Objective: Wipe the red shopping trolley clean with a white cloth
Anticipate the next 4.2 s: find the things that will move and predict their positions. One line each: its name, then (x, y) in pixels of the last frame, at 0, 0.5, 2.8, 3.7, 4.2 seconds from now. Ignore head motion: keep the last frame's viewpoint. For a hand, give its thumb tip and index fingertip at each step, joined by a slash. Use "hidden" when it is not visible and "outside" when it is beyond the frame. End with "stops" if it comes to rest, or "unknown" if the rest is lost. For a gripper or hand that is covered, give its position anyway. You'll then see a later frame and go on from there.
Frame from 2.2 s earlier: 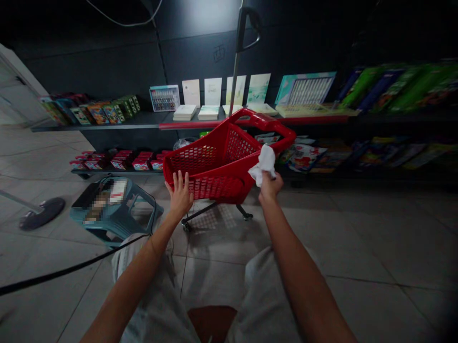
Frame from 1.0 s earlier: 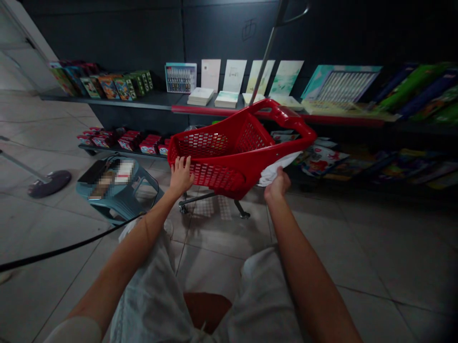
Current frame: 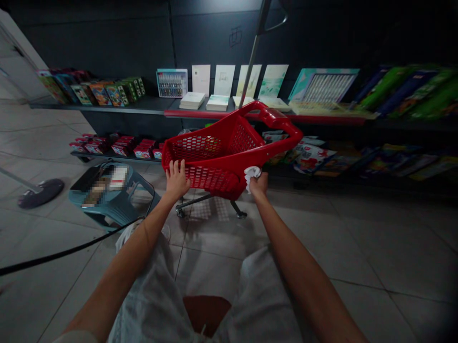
white cloth: (252, 175) (250, 158) (222, 192) (271, 152) (251, 138)
right hand: (251, 178)/(257, 175) (250, 166)/(253, 161) (221, 183)/(223, 185) (267, 162)/(270, 155) (261, 146)/(257, 139)

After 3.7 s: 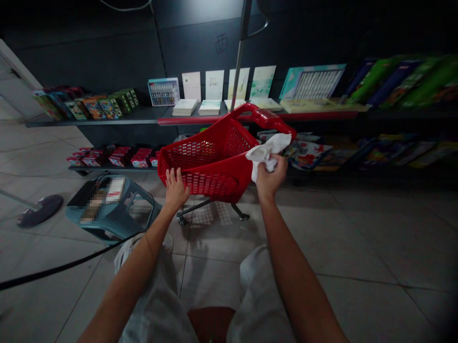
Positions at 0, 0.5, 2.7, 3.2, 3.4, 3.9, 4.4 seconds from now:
red shopping trolley: (217, 161) (216, 159) (209, 158) stops
white cloth: (266, 153) (245, 141) (212, 173) (228, 142) (231, 136) (263, 114) (268, 127)
left hand: (187, 186)/(179, 168) (186, 186)/(179, 168) (215, 193)/(199, 169) (216, 191)/(198, 166) (214, 190)/(197, 166) (213, 191)/(195, 166) (211, 193)/(193, 166)
right hand: (263, 163)/(265, 156) (255, 147)/(250, 141) (216, 170)/(211, 166) (236, 136)/(232, 134) (240, 128)/(236, 128) (269, 119)/(268, 111) (273, 134)/(272, 126)

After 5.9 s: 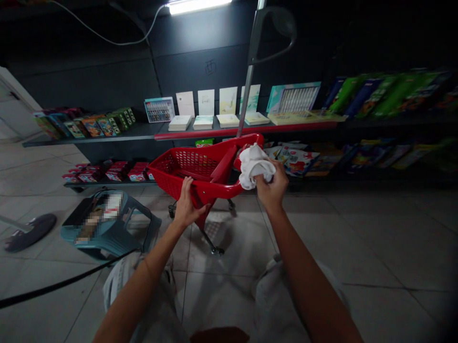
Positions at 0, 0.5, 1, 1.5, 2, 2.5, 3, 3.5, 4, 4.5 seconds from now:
white cloth: (254, 166) (253, 169) (250, 170) (249, 173) (246, 176) (241, 173) (252, 159) (251, 156) (246, 161) (250, 166)
left hand: (208, 203)/(192, 179) (208, 204)/(191, 180) (207, 204)/(190, 180) (208, 203)/(189, 180) (205, 204)/(187, 180) (195, 207)/(179, 181) (190, 205)/(173, 179) (195, 208)/(183, 178) (245, 175)/(225, 165) (222, 181)/(209, 171)
right hand: (259, 173)/(257, 161) (254, 175)/(255, 166) (254, 176)/(253, 169) (256, 175)/(254, 169) (252, 176)/(249, 170) (246, 171)/(246, 168) (253, 154)/(252, 151) (252, 151)/(252, 152) (247, 157)/(251, 158) (252, 162)/(253, 163)

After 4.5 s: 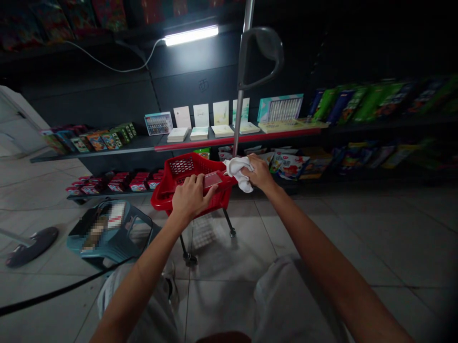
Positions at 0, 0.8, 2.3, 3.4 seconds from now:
red shopping trolley: (197, 185) (198, 187) (207, 185) (210, 178)
white cloth: (240, 171) (235, 191) (213, 184) (205, 198)
left hand: (215, 186)/(204, 178) (188, 190)/(186, 185) (206, 201)/(201, 201) (178, 184)/(178, 188)
right hand: (241, 168)/(243, 169) (238, 188)/(236, 185) (219, 190)/(216, 188) (213, 204)/(206, 197)

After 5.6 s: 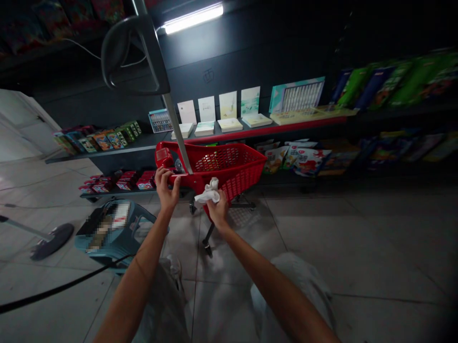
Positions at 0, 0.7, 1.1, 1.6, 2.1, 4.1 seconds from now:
red shopping trolley: (215, 175) (215, 180) (210, 182) (203, 184) stops
white cloth: hidden (212, 184) (233, 182) (249, 181) (219, 186) (228, 193)
left hand: (178, 178)/(174, 176) (172, 186)/(166, 182) (159, 185)/(152, 181) (148, 187)/(142, 181) (155, 188)/(138, 177) (180, 194)/(175, 192)

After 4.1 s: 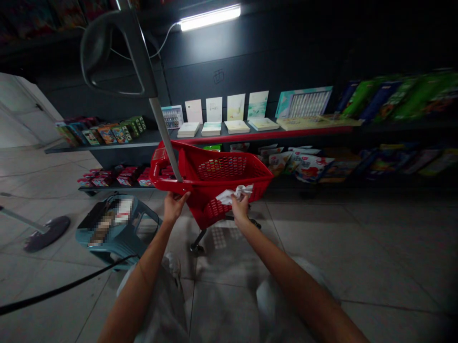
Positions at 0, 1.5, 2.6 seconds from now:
white cloth: (234, 194) hidden (229, 183)

